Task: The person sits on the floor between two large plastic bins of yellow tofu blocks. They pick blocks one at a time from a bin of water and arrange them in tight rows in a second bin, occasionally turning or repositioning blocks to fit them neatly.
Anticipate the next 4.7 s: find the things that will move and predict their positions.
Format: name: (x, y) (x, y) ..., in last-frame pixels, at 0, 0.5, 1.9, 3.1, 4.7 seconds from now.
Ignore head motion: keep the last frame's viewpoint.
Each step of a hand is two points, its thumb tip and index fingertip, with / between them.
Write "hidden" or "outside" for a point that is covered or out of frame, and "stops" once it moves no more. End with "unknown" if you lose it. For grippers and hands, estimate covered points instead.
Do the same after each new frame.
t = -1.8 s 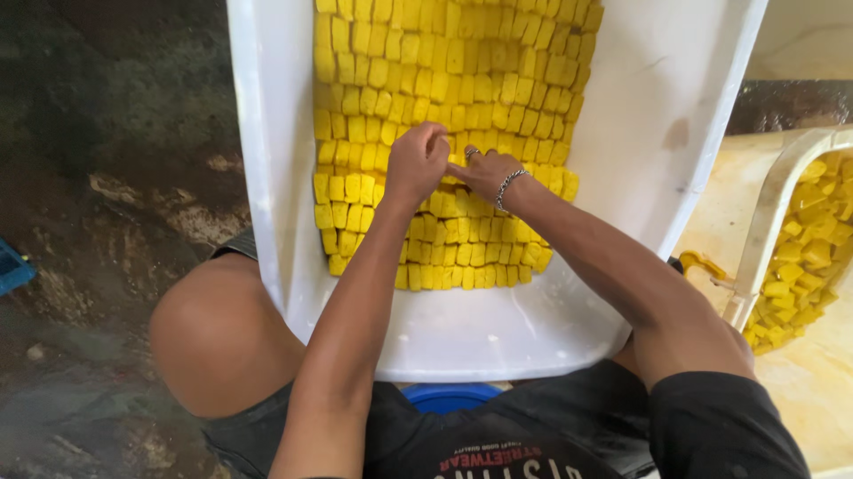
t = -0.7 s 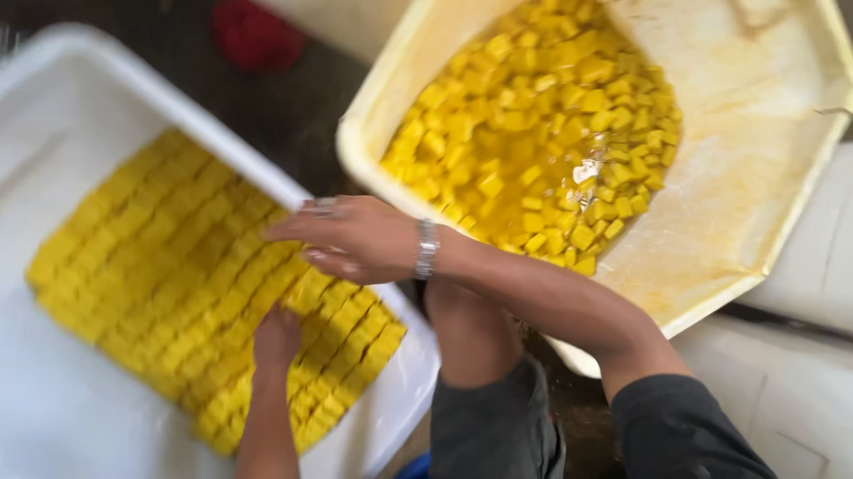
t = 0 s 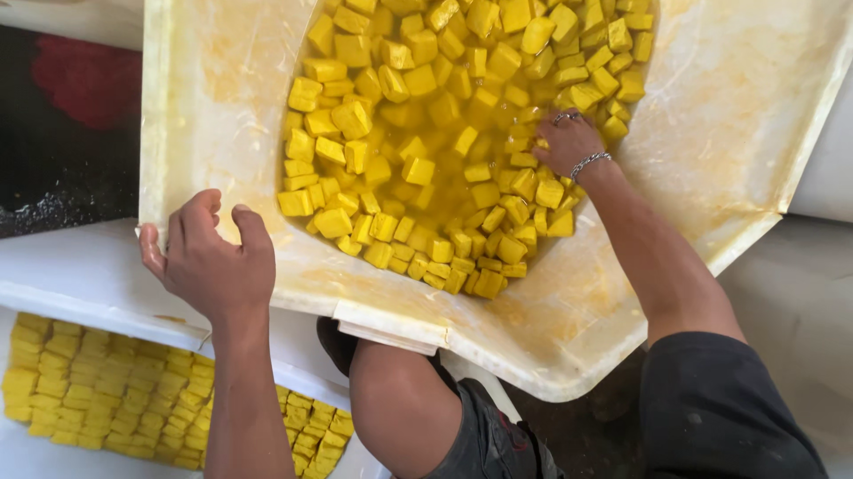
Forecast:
bunch of yellow tofu blocks: hidden hidden (421, 172) (431, 208) (386, 161)
left hand: (233, 217)/(221, 205) (231, 205)/(227, 207) (241, 217)/(241, 220) (248, 210)/(245, 218) (269, 196)/(263, 206)
right hand: (536, 151)/(542, 129) (563, 150)/(543, 138) (415, 189)/(418, 153) (451, 227)/(417, 208) (372, 186)/(385, 130)

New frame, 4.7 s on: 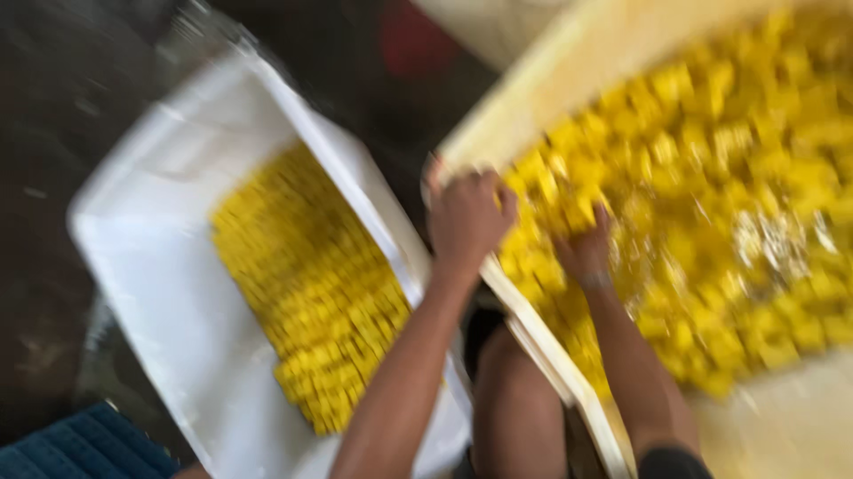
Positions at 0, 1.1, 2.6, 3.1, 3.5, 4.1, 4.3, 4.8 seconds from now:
bunch of yellow tofu blocks: (578, 213) (611, 141) (391, 330) (329, 286) (337, 314) (353, 340) (336, 325) hidden
left hand: (503, 187)/(490, 191) (507, 162)/(521, 153) (354, 337)/(380, 314) (318, 306)/(346, 308) (298, 304)/(313, 305) (325, 316)/(345, 325) (323, 324)/(331, 312) (497, 209)/(485, 213)
right hand: (552, 226)/(595, 189) (570, 190)/(664, 119) (397, 370)/(380, 328) (334, 316)/(321, 264) (358, 324)/(347, 318) (348, 334)/(340, 324) (320, 312)/(303, 289) (744, 230)/(739, 225)

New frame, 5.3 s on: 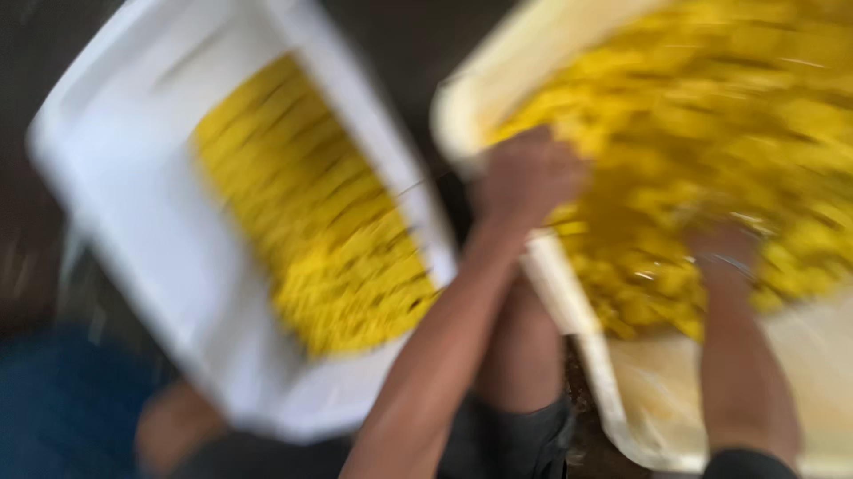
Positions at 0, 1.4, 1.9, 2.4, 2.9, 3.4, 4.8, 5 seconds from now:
bunch of yellow tofu blocks: hidden (645, 146) (706, 108) (273, 259) (243, 278) (301, 256) hidden hidden
left hand: (579, 163)/(567, 162) (556, 145)/(544, 152) (572, 137)/(568, 136) (245, 265)/(264, 227) (209, 271)/(226, 245) (75, 323)/(95, 297) (552, 171)/(533, 178) (542, 167)/(516, 177)
right hand: (686, 219)/(711, 212) (624, 164)/(655, 133) (676, 132)/(729, 83) (281, 280)/(261, 253) (252, 307)/(221, 278) (306, 274)/(299, 266) (746, 209)/(752, 198) (670, 216)/(697, 202)

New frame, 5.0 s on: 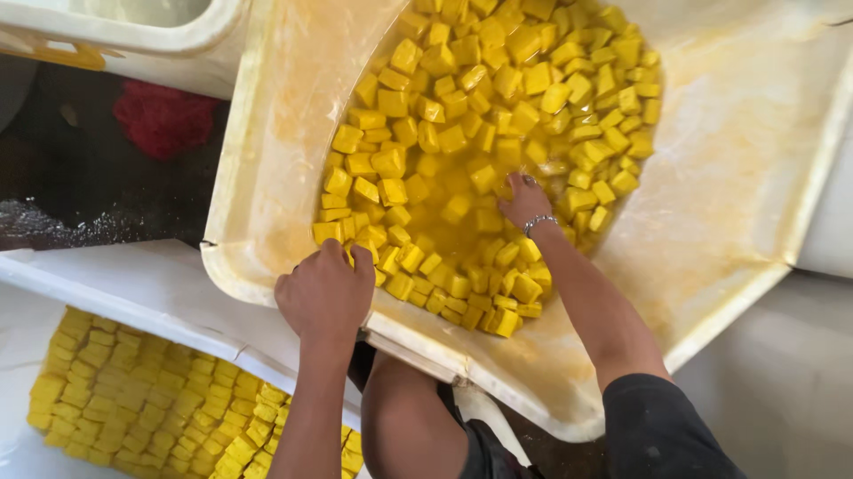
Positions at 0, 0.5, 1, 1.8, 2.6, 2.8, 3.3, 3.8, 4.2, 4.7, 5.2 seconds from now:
bunch of yellow tofu blocks: hidden hidden (475, 138) (454, 144) (406, 185) (473, 137) (444, 186) (443, 179) (395, 139) (198, 336) (289, 312)
left hand: (351, 248)/(339, 268) (347, 250)/(333, 255) (349, 255)/(337, 256) (346, 249)/(336, 254) (343, 245)/(336, 249) (345, 245)/(337, 248) (346, 240)/(335, 245) (352, 241)/(343, 255) (369, 252)/(362, 247) (213, 419)/(219, 410) (274, 330)/(269, 311)
right hand: (497, 199)/(507, 177) (482, 189)/(489, 166) (459, 151)/(474, 133) (442, 158)/(463, 126) (390, 195)/(422, 160) (446, 157)/(492, 122) (439, 212)/(437, 177) (444, 202)/(443, 159) (382, 195)/(407, 110) (239, 343)/(183, 328) (308, 294)/(282, 301)

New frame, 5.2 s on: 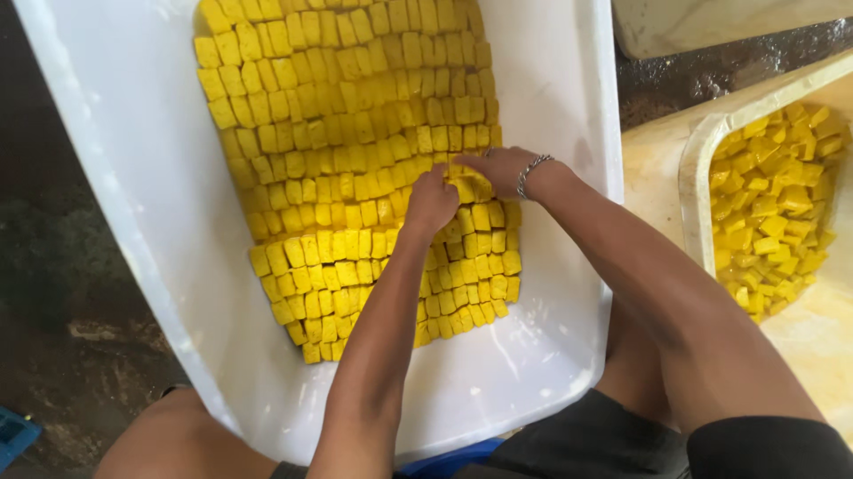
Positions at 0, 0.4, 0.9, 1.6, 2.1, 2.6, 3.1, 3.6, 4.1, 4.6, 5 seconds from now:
bunch of yellow tofu blocks: (467, 181) (467, 198) hidden hidden hidden hidden hidden hidden hidden hidden hidden
bunch of yellow tofu blocks: hidden hidden hidden (666, 257) (651, 246) (634, 234) (608, 176) (633, 176) (628, 152) (651, 149) (621, 152)
left hand: (450, 182)/(451, 163) (456, 199)/(459, 184) (573, 118)/(570, 103) (615, 139)/(665, 69) (627, 141)/(677, 73) (633, 146)/(685, 80) (647, 149)/(696, 81) (662, 150)/(706, 82) (657, 153)/(693, 86) (658, 155)/(694, 86) (664, 156)/(696, 88)
right hand: (498, 185)/(460, 165) (483, 199)/(475, 196) (660, 196)/(662, 186) (660, 257)/(680, 255) (647, 203)/(661, 184) (624, 234)/(645, 227) (592, 192)/(609, 181) (620, 184)/(646, 167) (602, 150)/(658, 139) (633, 154)/(671, 142) (573, 146)/(649, 134)

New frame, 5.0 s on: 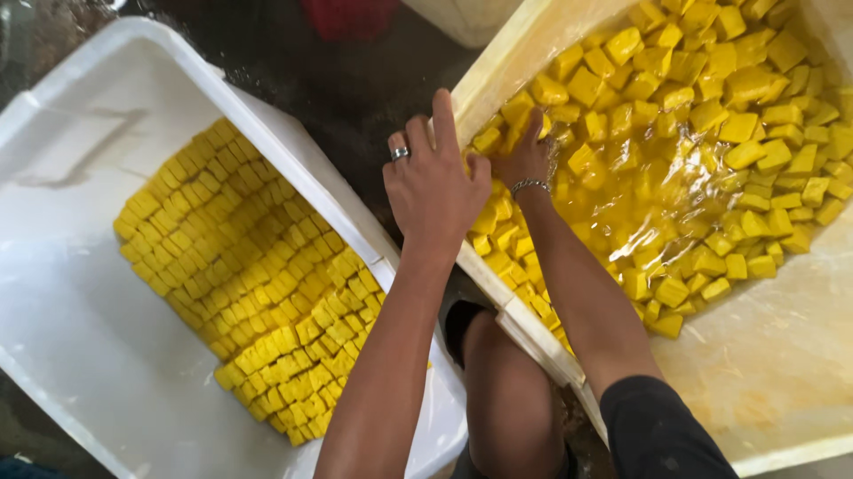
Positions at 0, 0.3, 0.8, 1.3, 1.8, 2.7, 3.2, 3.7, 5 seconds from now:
bunch of yellow tofu blocks: (525, 129) (534, 131) (586, 117) (259, 223) (343, 262) hidden hidden hidden hidden
left hand: (470, 157)/(439, 92) (472, 158)/(440, 92) (493, 150)/(452, 91) (204, 278)/(206, 265) (323, 277)/(317, 254) (315, 240)/(304, 235) (434, 94)/(394, 73) (411, 102)/(383, 87) (415, 102)/(387, 87)
right hand: (474, 149)/(544, 97) (501, 145)/(561, 97) (556, 141)/(612, 87) (286, 252)/(242, 186) (365, 252)/(335, 252) (468, 264)/(450, 240) (725, 223)/(736, 214) (688, 242)/(712, 224) (693, 246)/(711, 229)

